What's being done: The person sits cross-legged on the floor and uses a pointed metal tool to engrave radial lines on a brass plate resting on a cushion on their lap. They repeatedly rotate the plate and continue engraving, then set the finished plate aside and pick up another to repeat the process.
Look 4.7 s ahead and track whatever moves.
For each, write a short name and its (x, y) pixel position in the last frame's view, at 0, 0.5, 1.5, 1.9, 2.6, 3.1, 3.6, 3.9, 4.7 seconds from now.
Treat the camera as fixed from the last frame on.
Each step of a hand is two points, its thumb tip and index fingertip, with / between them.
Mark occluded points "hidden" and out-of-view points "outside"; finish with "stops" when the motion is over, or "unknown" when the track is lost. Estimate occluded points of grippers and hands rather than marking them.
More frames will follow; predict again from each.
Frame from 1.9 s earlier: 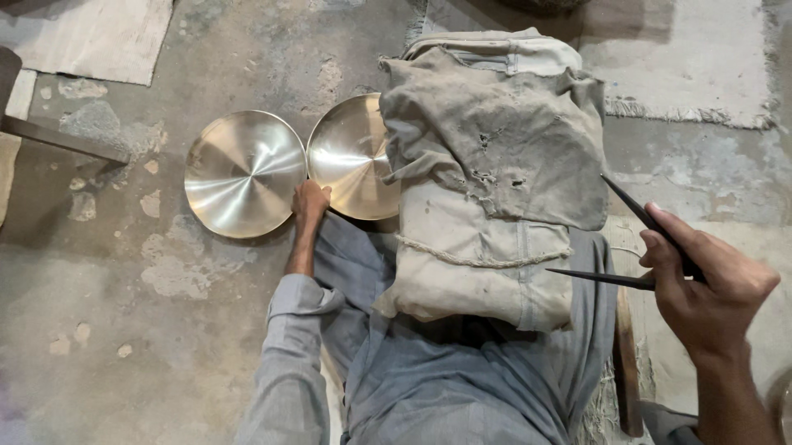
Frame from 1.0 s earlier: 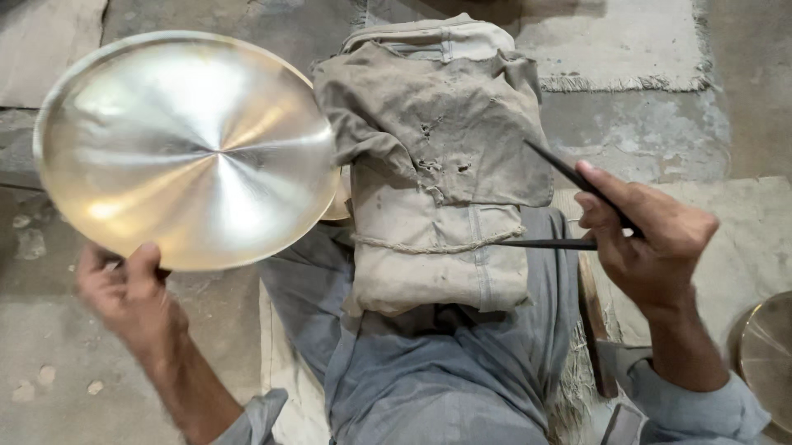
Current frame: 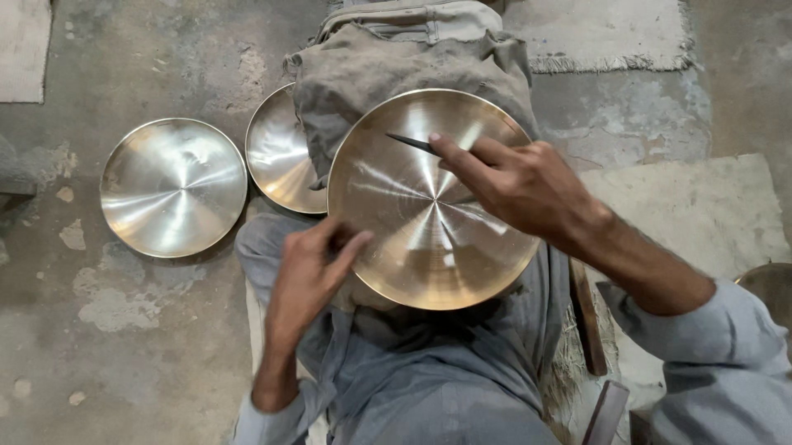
round brass plate: (434, 199) (438, 200) (438, 200) (438, 200) (446, 202) (454, 209) stops
dark metal divider compass: (443, 158) (415, 157) (426, 154) (436, 137) (414, 150) (456, 150) (461, 149) (429, 153) (436, 150)
left hand: (368, 239)/(361, 233) (441, 200)/(446, 188) (440, 203)/(444, 192) (446, 198)/(456, 183) (345, 158)/(345, 159) (351, 217)/(344, 210) (358, 231)/(350, 227) (354, 180)/(346, 170) (354, 167)/(352, 156)
right hand: (453, 180)/(433, 143) (430, 179)/(406, 134) (429, 174)/(393, 136) (458, 202)/(412, 116) (449, 201)/(369, 149) (465, 204)/(421, 120) (465, 207)/(427, 120) (439, 193)/(376, 153) (446, 187)/(390, 136)

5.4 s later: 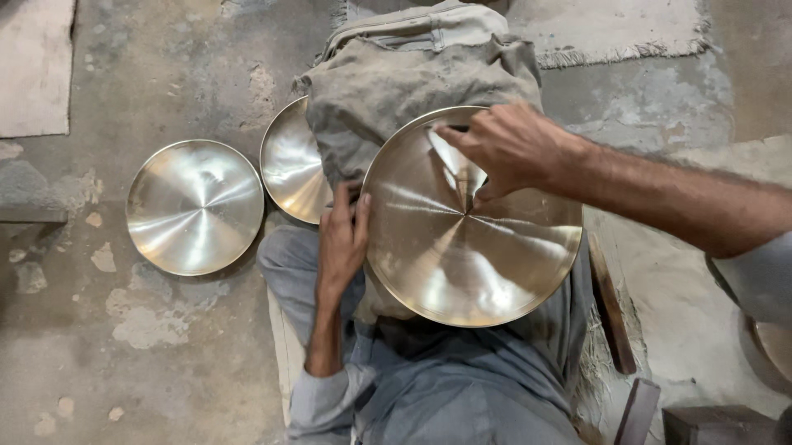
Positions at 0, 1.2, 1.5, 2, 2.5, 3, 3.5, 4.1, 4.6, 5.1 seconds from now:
dark metal divider compass: (476, 152) (442, 163) (472, 157) (444, 166) (471, 156) (476, 156) (430, 174) (484, 160) (441, 195) (419, 201)
left hand: (366, 193)/(361, 182) (366, 192)/(361, 181) (372, 235)/(359, 222) (370, 191)/(367, 183) (365, 231)/(360, 224) (378, 245)/(368, 240) (374, 197)/(369, 179) (379, 236)/(367, 225) (353, 214)/(367, 201) (367, 210)/(370, 192)
right hand: (475, 214)/(439, 123) (431, 173)/(375, 155) (478, 202)/(432, 131) (434, 174)/(394, 152) (478, 201)/(429, 130) (483, 207)/(434, 132) (417, 189)/(371, 174) (487, 191)/(484, 117) (434, 208)/(414, 191) (423, 205)/(406, 196)

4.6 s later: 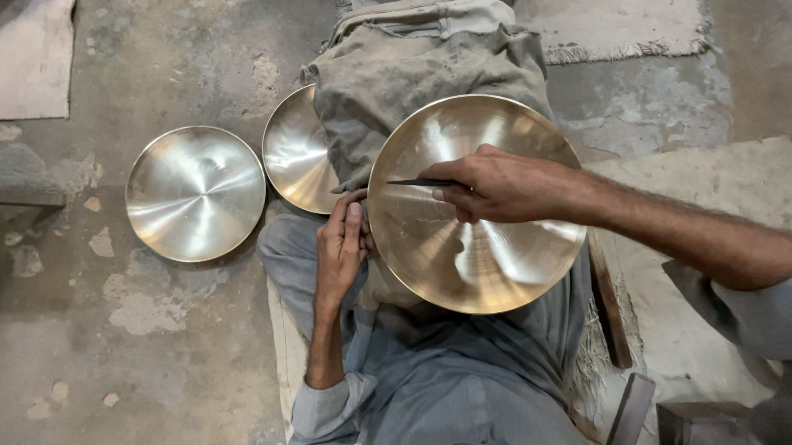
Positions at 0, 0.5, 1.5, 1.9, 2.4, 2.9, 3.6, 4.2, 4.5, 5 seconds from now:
dark metal divider compass: (443, 185) (421, 192) (432, 164) (438, 242) (445, 155) (425, 174) (422, 172) (418, 184) (434, 243) (444, 152)
left hand: (355, 203)/(369, 191) (369, 199)/(372, 182) (368, 194)/(373, 180) (369, 189)/(374, 174) (371, 211)/(373, 209) (367, 187)/(370, 173) (367, 207)/(371, 215) (369, 200)/(369, 180) (369, 206)/(372, 190) (377, 237)/(374, 248)
right hand: (437, 198)/(417, 181) (425, 195)/(408, 186) (419, 153)/(439, 155) (421, 244)/(406, 238) (412, 140)/(411, 141) (409, 178)/(413, 167) (384, 178)/(392, 178) (410, 193)/(416, 180) (414, 255)/(423, 247) (419, 141)/(415, 142)

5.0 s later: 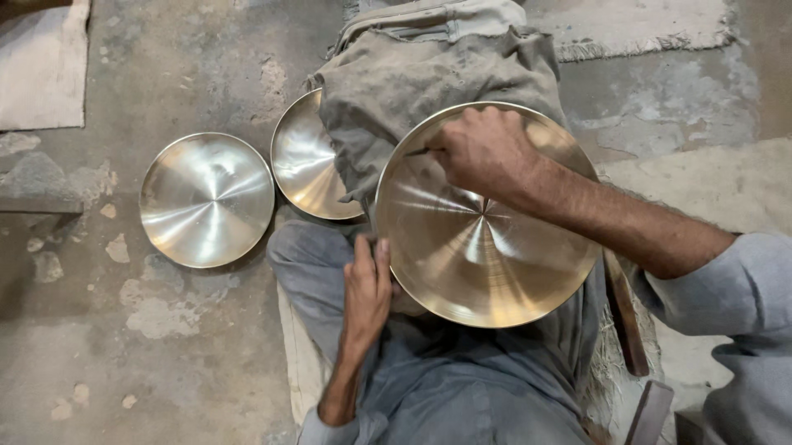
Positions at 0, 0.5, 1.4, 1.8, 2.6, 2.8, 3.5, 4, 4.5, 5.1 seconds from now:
dark metal divider compass: (453, 157) (434, 196) (458, 152) (424, 209) (450, 157) (445, 160) (425, 217) (458, 150) (431, 243) (477, 152)
left hand: (386, 243)/(383, 253) (378, 191)/(385, 183) (394, 264)/(398, 281) (376, 221)/(391, 240) (384, 248)/(391, 267) (377, 241)/(388, 270) (376, 184)/(383, 196) (383, 257)/(397, 270) (371, 207)/(381, 211) (387, 266)/(395, 286)
right hand: (428, 146)/(423, 147) (418, 200)/(432, 187) (456, 143)/(472, 161) (420, 219)/(417, 195) (442, 142)/(455, 159) (440, 150)/(448, 161) (399, 235)/(403, 234) (450, 151)/(467, 157) (421, 243)/(416, 232) (461, 129)/(453, 130)

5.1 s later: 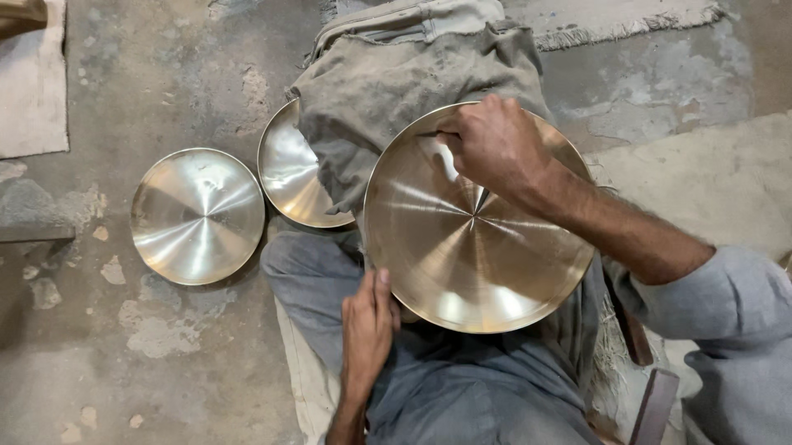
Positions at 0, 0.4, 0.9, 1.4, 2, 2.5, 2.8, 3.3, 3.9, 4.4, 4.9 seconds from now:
dark metal divider compass: (465, 151) (418, 181) (430, 254) (444, 154) (446, 268) (432, 161) (424, 167) (448, 278) (437, 155) (424, 249) (415, 176)
left hand: (383, 272)/(392, 291) (363, 211)/(369, 202) (364, 212)/(371, 208) (386, 269)/(396, 288) (365, 220)/(376, 228) (377, 252)/(385, 272) (364, 249)/(380, 266) (364, 221)/(379, 233) (395, 280)/(402, 299) (367, 227)/(387, 237) (367, 229)/(381, 249)
right hand: (447, 128)/(440, 130) (405, 190)/(416, 189) (412, 273)/(435, 267) (445, 136)/(455, 156) (426, 275)/(434, 276) (431, 146)/(437, 165) (426, 158)/(431, 169) (442, 285)/(458, 289) (420, 144)/(405, 147) (419, 253)/(403, 245) (398, 190)/(387, 187)

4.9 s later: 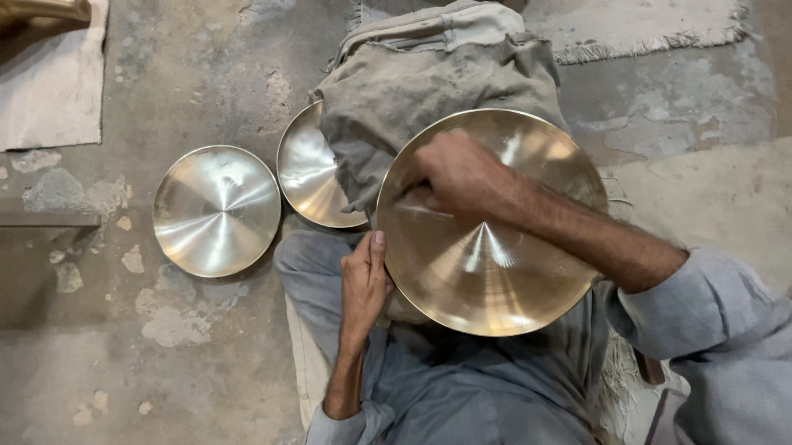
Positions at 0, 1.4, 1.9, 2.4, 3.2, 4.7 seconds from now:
round brass plate: (490, 222) (486, 218) (401, 214) (204, 220) (218, 208) (216, 218)
round brass plate: (335, 163) (335, 163) (335, 163) (335, 163) (335, 163) (292, 142)
dark metal divider compass: (428, 180) (572, 169) (751, 170) (650, 192) (619, 197) (646, 246)
left hand: (379, 231)/(391, 251) (375, 177)/(385, 186) (280, 219)/(305, 242) (144, 275)/(164, 260) (199, 244)/(213, 252) (221, 93)/(228, 91)
right hand: (411, 194)/(400, 190) (578, 151)/(565, 131) outside/(791, 132) (683, 176)/(673, 156) (654, 187)/(643, 167) (676, 249)/(670, 221)

